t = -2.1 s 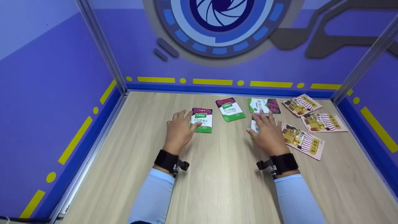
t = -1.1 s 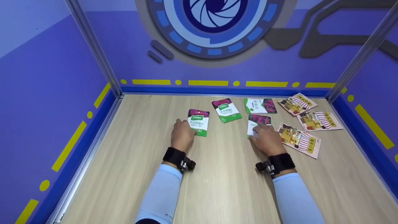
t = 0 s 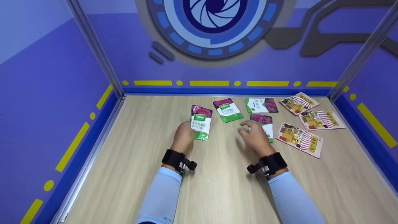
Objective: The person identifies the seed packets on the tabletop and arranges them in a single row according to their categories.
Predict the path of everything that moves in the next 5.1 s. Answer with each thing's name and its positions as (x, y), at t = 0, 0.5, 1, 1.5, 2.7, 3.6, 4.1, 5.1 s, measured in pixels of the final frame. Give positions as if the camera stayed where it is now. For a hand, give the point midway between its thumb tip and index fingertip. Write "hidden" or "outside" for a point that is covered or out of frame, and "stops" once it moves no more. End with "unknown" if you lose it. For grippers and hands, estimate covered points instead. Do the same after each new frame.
green and white impatiens seed packet: (200, 123) (210, 114) (218, 112) (222, 112) (222, 111) (222, 111) (221, 113) (193, 125)
left hand: (195, 131) (206, 125) (214, 124) (213, 125) (213, 124) (213, 124) (212, 125) (185, 132)
right hand: (241, 129) (234, 126) (228, 124) (233, 126) (234, 125) (235, 125) (232, 126) (255, 135)

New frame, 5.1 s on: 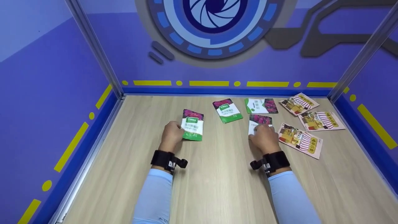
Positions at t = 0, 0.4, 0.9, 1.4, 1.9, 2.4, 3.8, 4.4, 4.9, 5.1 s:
green and white impatiens seed packet: (192, 125) (185, 127) (184, 127) (181, 125) (179, 125) (179, 125) (179, 125) (174, 125) (167, 126) (167, 126)
green and white impatiens seed packet: (228, 111) (228, 111) (228, 111) (227, 110) (227, 115) (226, 120) (209, 124) (199, 125) stops
left hand: (185, 132) (176, 134) (190, 135) (187, 134) (188, 134) (188, 133) (185, 133) (180, 135) (173, 135) (178, 130)
right hand: (254, 135) (254, 135) (242, 131) (230, 125) (230, 130) (228, 132) (211, 136) (204, 139) stops

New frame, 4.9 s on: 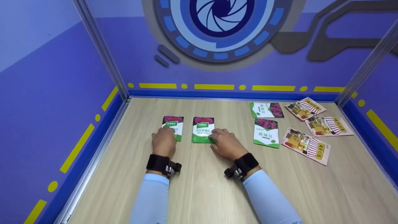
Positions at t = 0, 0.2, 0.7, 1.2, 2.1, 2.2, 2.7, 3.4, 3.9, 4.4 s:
green and white impatiens seed packet: (203, 129) (203, 129) (202, 129) (198, 129) (191, 129) stops
green and white seed packet with purple flowers: (266, 133) (266, 133) (266, 133) (266, 133) (266, 132) (266, 133) (258, 132) (239, 131) (227, 130) (216, 130)
left hand: (178, 138) (182, 134) (204, 141) (200, 141) (194, 140) (192, 140) (194, 138) (196, 141) stops
right hand: (212, 143) (212, 143) (212, 144) (225, 140) (262, 136) (262, 137) (255, 139) (242, 137) (233, 139) (219, 138)

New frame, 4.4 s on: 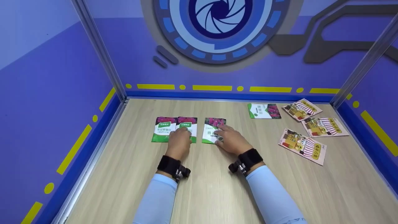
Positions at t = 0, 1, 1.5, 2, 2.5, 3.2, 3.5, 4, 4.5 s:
green and white seed packet with purple flowers: (264, 111) (264, 111) (264, 111) (264, 111) (259, 114) (250, 126) (243, 128) (234, 129) (230, 130)
left hand: (194, 142) (194, 142) (199, 138) (203, 141) stops
right hand: (217, 139) (210, 139) (227, 129) (247, 125) (250, 126) (250, 132) (243, 135) (234, 137) (231, 137)

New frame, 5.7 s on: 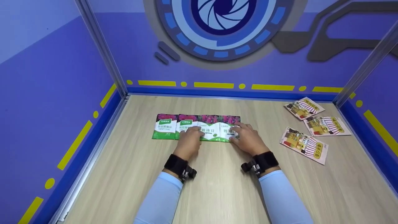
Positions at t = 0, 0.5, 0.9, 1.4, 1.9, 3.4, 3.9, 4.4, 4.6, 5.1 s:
pink seed packet with striped awning: (304, 146) (304, 146) (305, 146) (288, 139) (265, 126) (254, 128) stops
left hand: (204, 140) (204, 140) (204, 140) (205, 140) (204, 140) (214, 142) stops
right hand: (232, 135) (263, 131) (284, 140) (272, 144) (263, 138) (257, 139) (255, 139) (255, 138) (260, 131) (280, 121)

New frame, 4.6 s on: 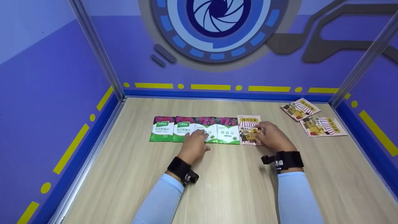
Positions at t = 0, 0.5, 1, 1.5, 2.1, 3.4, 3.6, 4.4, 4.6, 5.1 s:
pink seed packet with striped awning: (300, 109) (300, 109) (301, 108) (282, 114) (276, 124) (275, 130) stops
pink seed packet with striped awning: (323, 127) (323, 127) (323, 127) (323, 127) (323, 127) (323, 127) (323, 127) (323, 127) (322, 127) (311, 128)
right hand: (257, 133) (277, 122) (279, 123) (277, 126) (275, 135) (273, 139) (273, 139) (287, 130) (297, 130) (301, 137)

